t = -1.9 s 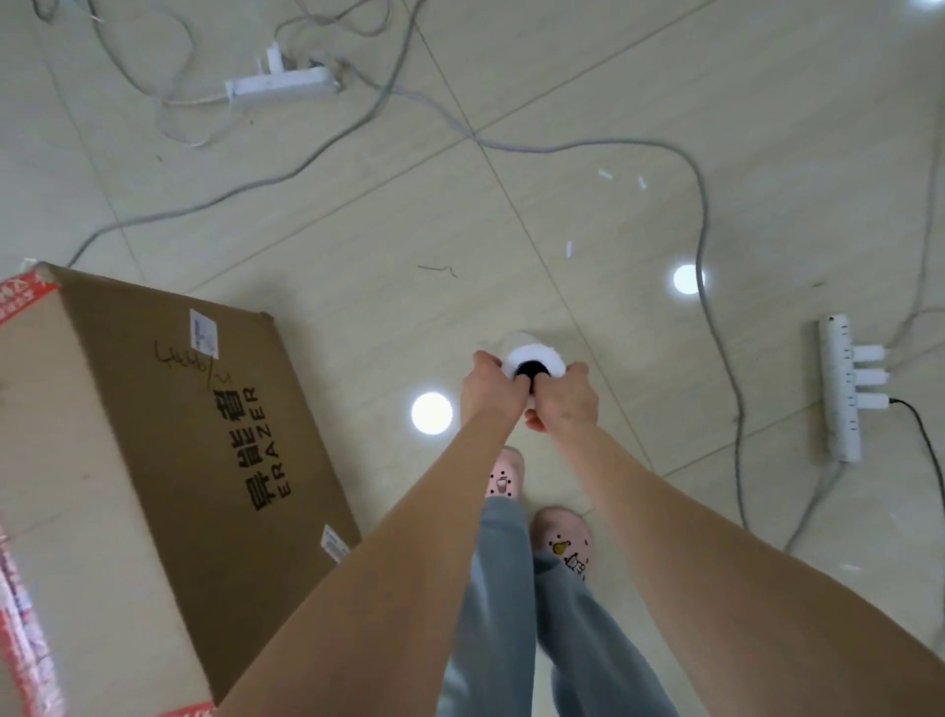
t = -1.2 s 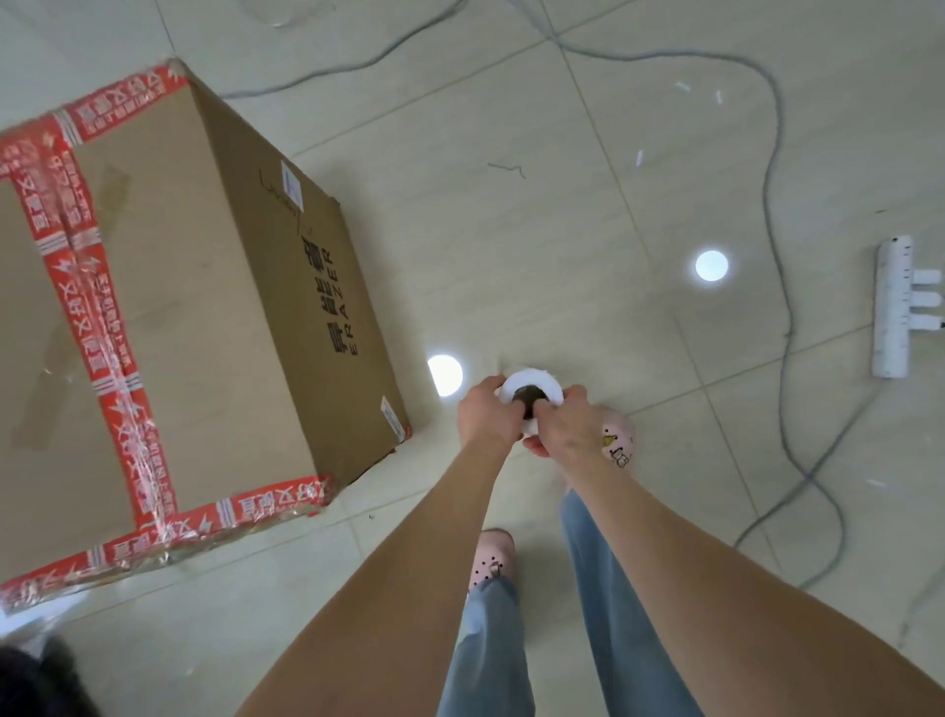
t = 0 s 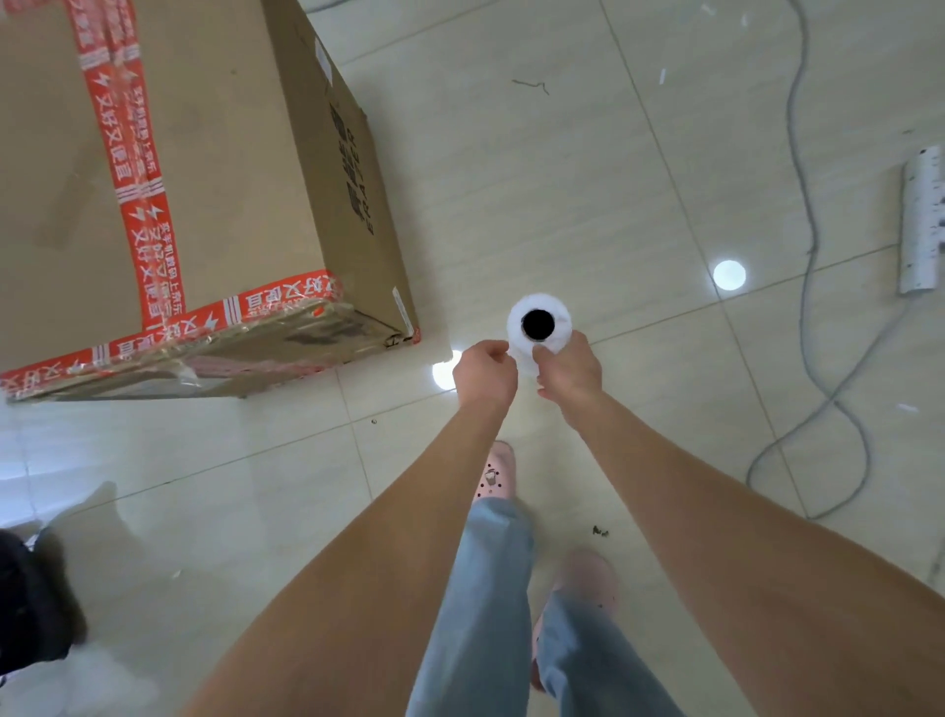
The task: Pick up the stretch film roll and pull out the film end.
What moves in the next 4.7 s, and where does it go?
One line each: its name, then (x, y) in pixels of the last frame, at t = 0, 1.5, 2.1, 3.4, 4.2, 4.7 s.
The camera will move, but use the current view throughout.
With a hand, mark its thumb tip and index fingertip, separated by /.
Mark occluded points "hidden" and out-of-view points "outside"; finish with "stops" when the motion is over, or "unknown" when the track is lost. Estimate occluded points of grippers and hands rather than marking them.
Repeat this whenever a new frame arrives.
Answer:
white stretch film roll: (537, 331) (524, 352) (519, 368) stops
left hand: (498, 362)/(503, 346) (512, 279)/(516, 296) (493, 312)/(505, 307) (464, 320)/(469, 324) (445, 322)/(447, 328) (439, 315)/(452, 308)
right hand: (538, 346)/(552, 340) (552, 303)/(550, 316) (535, 325)/(558, 278) (528, 346)/(532, 290) (498, 340)/(519, 299) (491, 328)/(529, 283)

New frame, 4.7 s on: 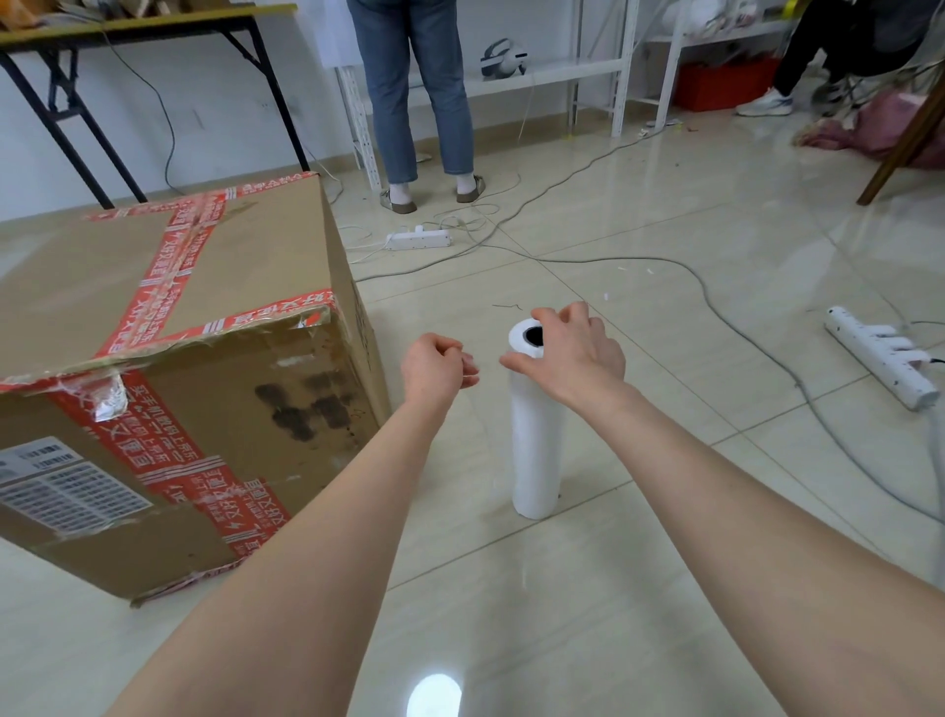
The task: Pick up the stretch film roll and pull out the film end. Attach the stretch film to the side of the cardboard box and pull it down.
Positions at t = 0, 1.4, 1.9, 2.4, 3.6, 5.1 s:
white stretch film roll: (537, 427) (575, 447) (618, 450) (621, 446) (574, 433) (579, 400)
left hand: (443, 353)/(457, 349) (387, 356)/(393, 368) (382, 371)/(385, 375) (391, 371)/(397, 377) (376, 376)/(373, 390) (280, 403)/(272, 407)
right hand: (504, 352)/(537, 311) (532, 360)/(571, 329) (562, 364)/(610, 325) (607, 391)/(634, 346) (555, 373)/(569, 324) (351, 376)/(364, 390)

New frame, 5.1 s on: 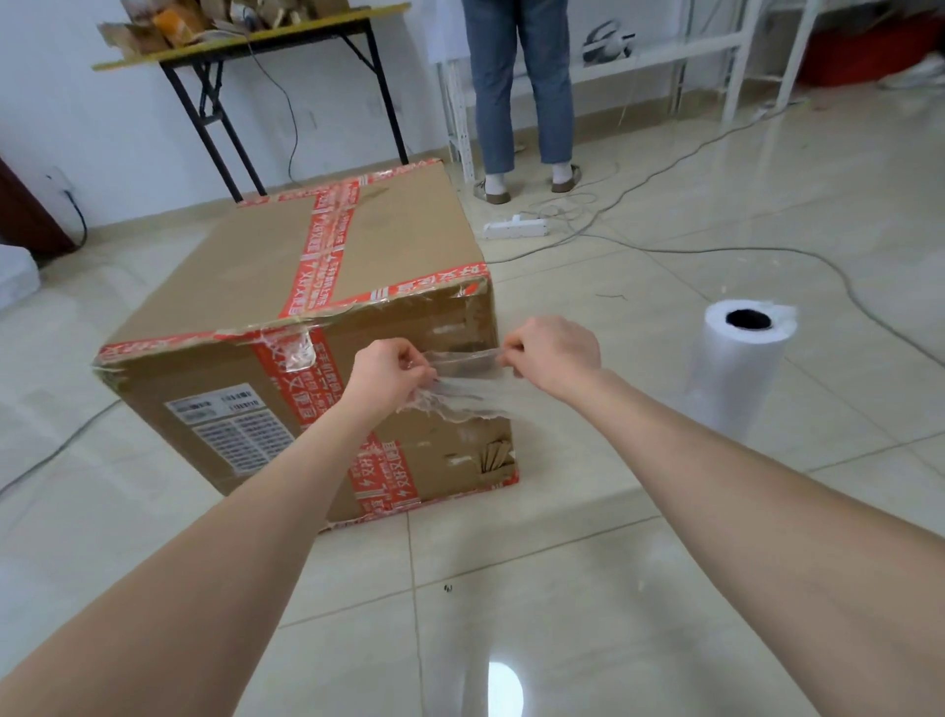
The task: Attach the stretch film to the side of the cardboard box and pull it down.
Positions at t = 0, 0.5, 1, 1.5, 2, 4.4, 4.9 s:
left hand: (431, 369)/(425, 372) (414, 346)/(410, 352) (402, 304)/(390, 296) (437, 360)/(473, 329) (417, 383)/(449, 359) unknown
right hand: (499, 347)/(509, 362) (492, 323)/(493, 340) (497, 297)/(515, 311) (499, 293)/(515, 305) (507, 298)/(516, 310) (458, 533)/(465, 529) (427, 517)/(426, 520)

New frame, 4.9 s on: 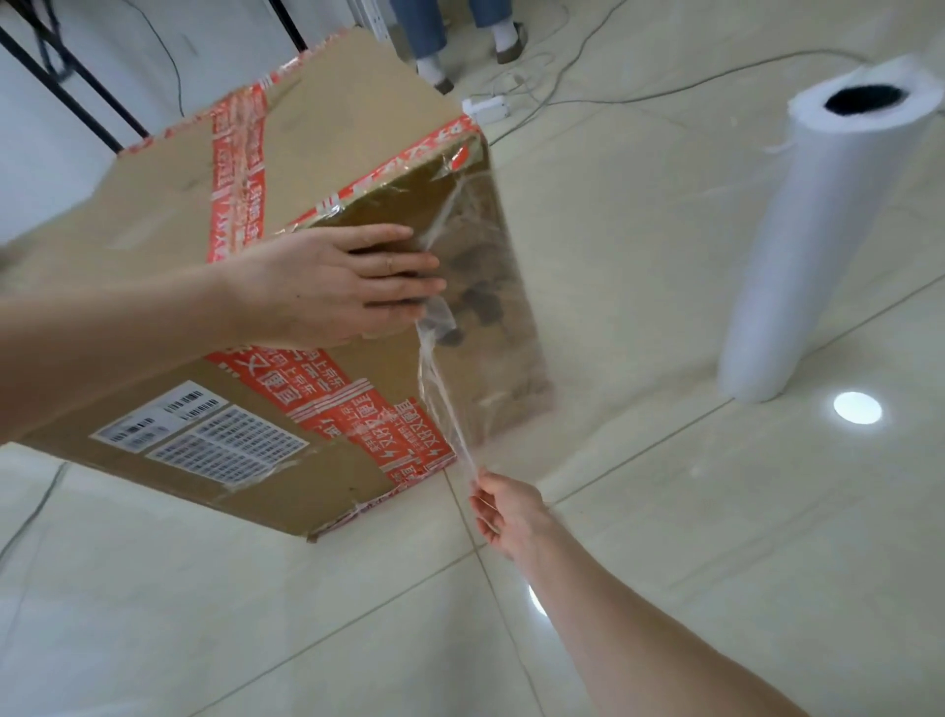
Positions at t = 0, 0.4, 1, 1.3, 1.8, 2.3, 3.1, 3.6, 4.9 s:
right hand: (472, 474)/(471, 479) (486, 479)/(484, 478) (479, 477)/(477, 482) (484, 474)/(482, 482) (462, 469)/(463, 481) (458, 461)/(456, 471) (459, 463)/(456, 473) (453, 459)/(451, 463) (556, 396)/(577, 399)

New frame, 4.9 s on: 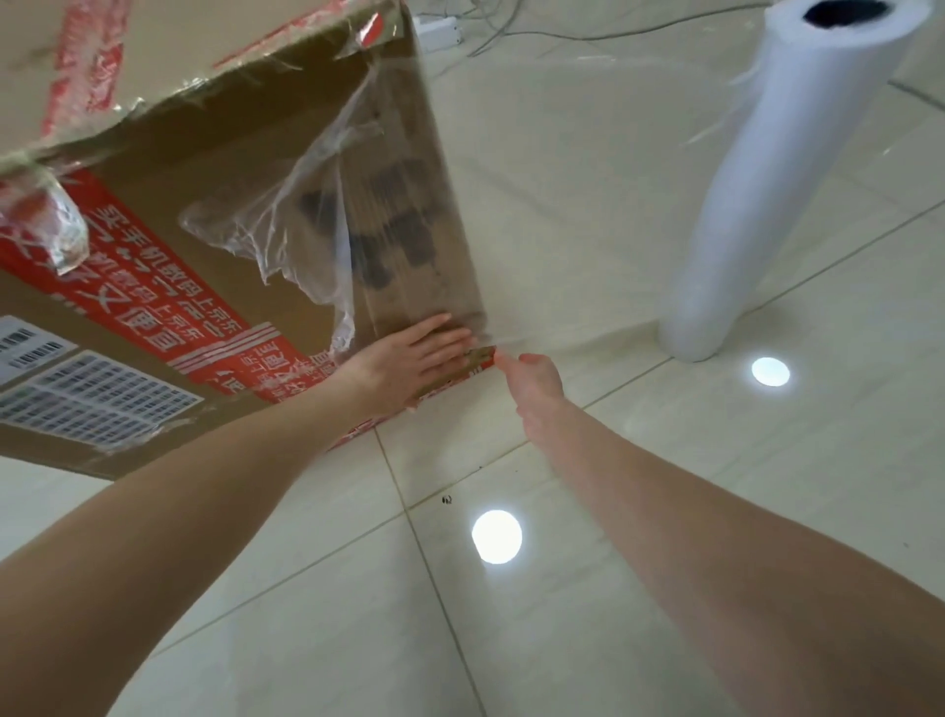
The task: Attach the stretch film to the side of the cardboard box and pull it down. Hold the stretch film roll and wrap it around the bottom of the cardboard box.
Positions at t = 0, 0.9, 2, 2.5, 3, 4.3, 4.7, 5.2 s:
white stretch film roll: (763, 185) (763, 185) outside (825, 91) (754, 64) (527, 14) (510, 18) outside
left hand: (431, 400)/(478, 344) (420, 388)/(465, 349) outside outside outside/(704, 20) outside outside outside
right hand: (495, 350)/(518, 355) (522, 364)/(542, 364) outside (845, 13)/(872, 49) outside outside outside outside

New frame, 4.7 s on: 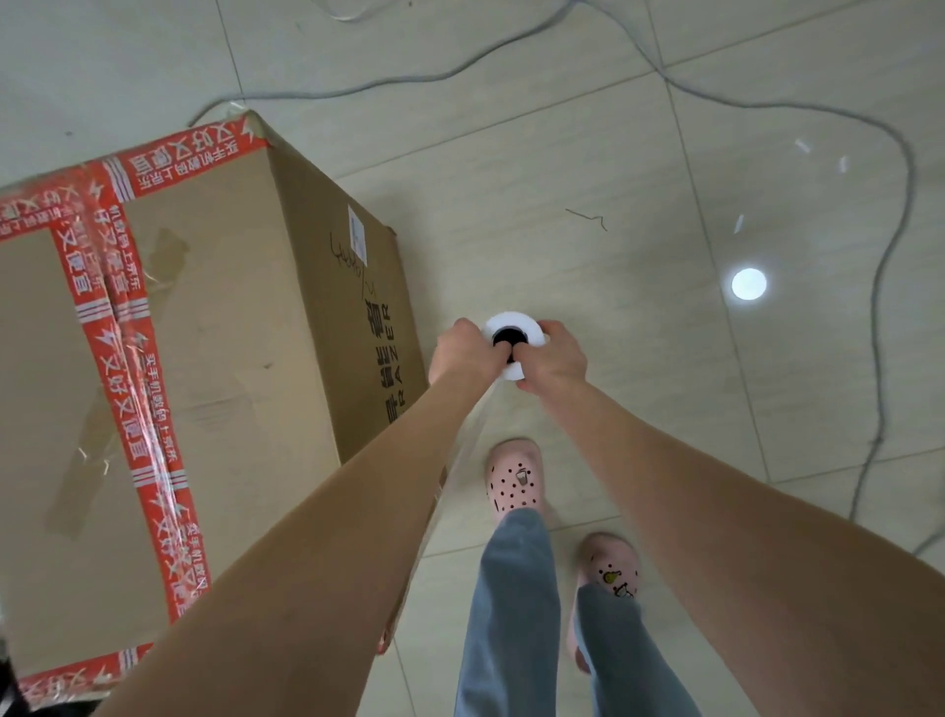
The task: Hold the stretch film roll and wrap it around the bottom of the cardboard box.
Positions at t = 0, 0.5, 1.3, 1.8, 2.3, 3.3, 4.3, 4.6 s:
white stretch film roll: (511, 344) (496, 302) (497, 243) (464, 184) (417, 139) (374, 108) (300, 110) (262, 89)
left hand: (496, 343)/(477, 344) (478, 289)/(468, 295) (473, 220)/(470, 227) (443, 151)/(443, 145) (395, 116)/(385, 126) (338, 68)/(331, 79) (249, 65)/(261, 78) (226, 55)/(221, 77)
right hand: (516, 349)/(529, 326) (510, 285)/(506, 264) (503, 206)/(494, 198) (469, 155)/(466, 154) (423, 102)/(426, 109) (362, 52)/(373, 46) (265, 51)/(271, 47) (229, 39)/(253, 38)

